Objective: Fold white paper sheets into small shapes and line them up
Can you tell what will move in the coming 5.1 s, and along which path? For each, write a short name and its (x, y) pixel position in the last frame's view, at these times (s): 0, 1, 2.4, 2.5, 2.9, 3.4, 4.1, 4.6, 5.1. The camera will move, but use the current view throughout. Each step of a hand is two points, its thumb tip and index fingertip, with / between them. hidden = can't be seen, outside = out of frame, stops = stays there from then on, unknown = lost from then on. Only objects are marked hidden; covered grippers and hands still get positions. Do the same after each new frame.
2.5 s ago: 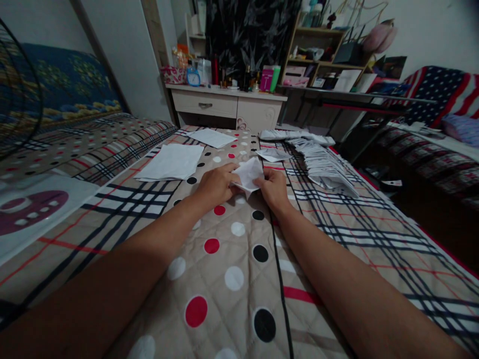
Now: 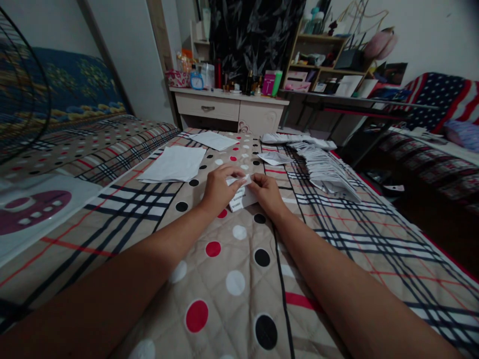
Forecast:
folded white paper: (242, 194) (236, 178) (242, 184) (242, 184) (244, 185) (243, 185) (245, 179) (241, 193) (245, 197)
left hand: (245, 179)/(245, 177) (240, 167)/(243, 173) (235, 184)/(240, 190) (235, 185)/(241, 190) (235, 187)/(244, 192) (236, 189)/(242, 191) (241, 174)/(239, 165) (248, 178)/(241, 173) (251, 180)/(242, 185)
right hand: (245, 182)/(247, 187) (245, 175)/(244, 177) (245, 186)/(248, 186) (245, 186)/(249, 189) (250, 187)/(250, 188) (247, 185)/(247, 188) (248, 178)/(249, 169) (243, 182)/(247, 189) (247, 177)/(252, 190)

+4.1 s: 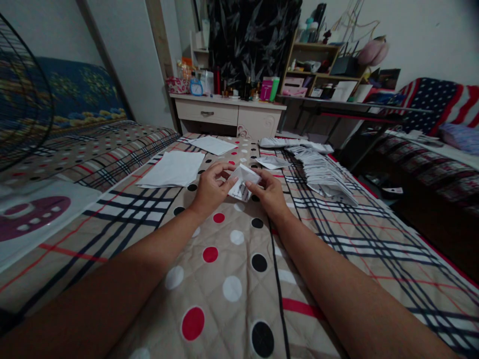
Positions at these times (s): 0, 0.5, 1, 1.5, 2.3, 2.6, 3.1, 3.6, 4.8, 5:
folded white paper: (242, 183) (239, 198) (242, 201) (246, 195) (242, 193) (241, 194) (242, 197) (240, 195) (241, 191) (240, 190)
left hand: (238, 179)/(236, 170) (245, 183)/(238, 178) (248, 184)/(239, 189) (247, 194)/(243, 197) (235, 191)/(234, 188) (235, 196)/(236, 184) (234, 195)/(236, 190) (232, 197)/(236, 199) (237, 200)/(229, 196) (237, 195)/(227, 194)
right hand: (245, 183)/(247, 173) (240, 187)/(244, 193) (244, 181)/(250, 194) (251, 176)/(256, 190) (247, 188)/(252, 191) (246, 194)/(250, 183) (250, 195)/(246, 191) (255, 201)/(245, 201) (242, 199)/(249, 193) (246, 197)/(249, 197)

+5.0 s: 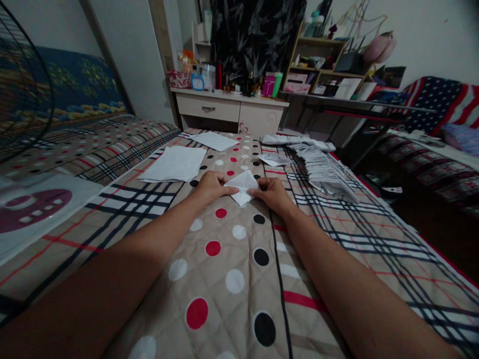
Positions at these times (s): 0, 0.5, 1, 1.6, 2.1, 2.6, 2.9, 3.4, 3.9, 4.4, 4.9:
folded white paper: (242, 186) (243, 186) (250, 178) (247, 171) (248, 181) (244, 193) (245, 196) (244, 197) (244, 202) stops
left hand: (239, 191)/(229, 190) (230, 179)/(230, 187) (249, 199)/(247, 185) (237, 179)/(243, 176) (249, 188)/(240, 174) (242, 196)/(242, 188) (241, 195)/(242, 194) (236, 194)/(239, 198) (235, 198)/(240, 203) (236, 199)/(240, 204) (242, 199)/(239, 203)
right hand: (248, 193)/(251, 193) (250, 190)/(251, 189) (251, 184)/(256, 182) (255, 169)/(252, 174) (249, 182)/(255, 170) (248, 194)/(248, 188) (252, 197)/(247, 193) (243, 197)/(251, 197) (251, 205)/(249, 206) (248, 205)/(247, 207) (246, 208)/(247, 208)

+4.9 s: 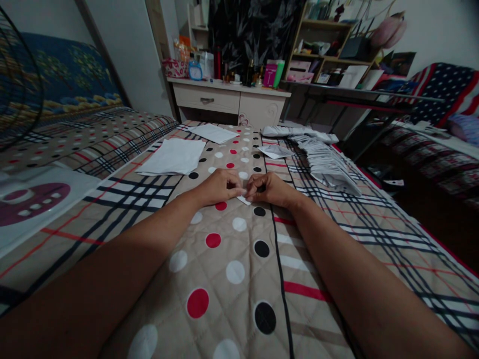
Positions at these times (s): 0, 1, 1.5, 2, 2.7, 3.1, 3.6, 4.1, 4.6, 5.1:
folded white paper: (244, 196) (245, 193) (241, 183) (239, 181) (239, 169) (241, 165) (242, 166) (247, 174) (251, 179) (252, 180)
left hand: (243, 192)/(240, 196) (242, 192)/(232, 189) (234, 170)/(233, 175) (234, 166)/(228, 172) (243, 179)/(242, 178) (237, 169)/(234, 180) (237, 166)/(230, 179) (241, 171)/(233, 182) (249, 185)/(250, 162) (249, 189)/(251, 182)
right hand: (247, 200)/(247, 201) (244, 192)/(252, 189) (246, 181)/(251, 184) (248, 181)/(250, 182) (249, 172)/(252, 176) (250, 170)/(252, 177) (249, 164)/(248, 179) (245, 174)/(245, 177) (240, 186)/(245, 184) (245, 183)/(247, 184)

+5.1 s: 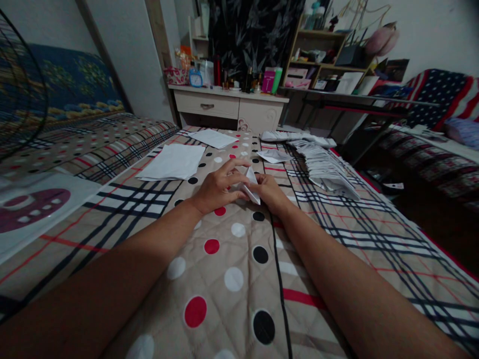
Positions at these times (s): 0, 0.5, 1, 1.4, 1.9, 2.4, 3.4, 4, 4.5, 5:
folded white paper: (251, 185) (245, 176) (240, 178) (239, 184) (236, 187) (234, 191) (238, 178) (239, 176) (244, 172) (244, 170)
left hand: (247, 194)/(249, 187) (248, 187)/(238, 184) (243, 180)/(232, 176) (244, 176)/(239, 169) (242, 177)/(235, 179) (241, 179)/(233, 184) (246, 185)/(241, 177) (242, 186)/(238, 173) (244, 173)/(237, 182) (248, 184)/(242, 179)
right hand: (244, 188)/(246, 189) (248, 171)/(248, 185) (242, 171)/(246, 188) (239, 176)/(245, 192) (236, 180)/(243, 193) (234, 186)/(243, 196) (244, 178)/(246, 189) (243, 177)/(247, 189) (246, 174)/(252, 186) (249, 168)/(250, 184)

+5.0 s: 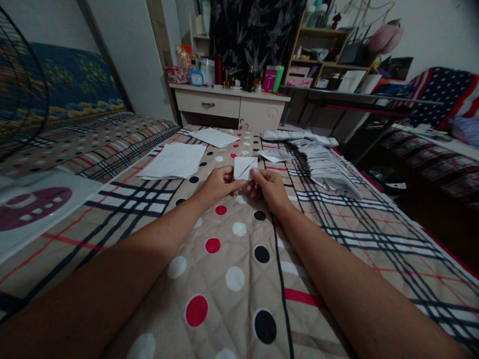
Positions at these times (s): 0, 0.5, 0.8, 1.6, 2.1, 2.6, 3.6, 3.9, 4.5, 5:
left hand: (249, 183)/(244, 178) (245, 184)/(243, 180) (248, 185)/(243, 183) (249, 183)/(245, 168) stops
right hand: (251, 167)/(252, 184) (246, 173)/(254, 162) (246, 174)/(248, 175) (251, 169)/(252, 179) (249, 168)/(250, 181) stops

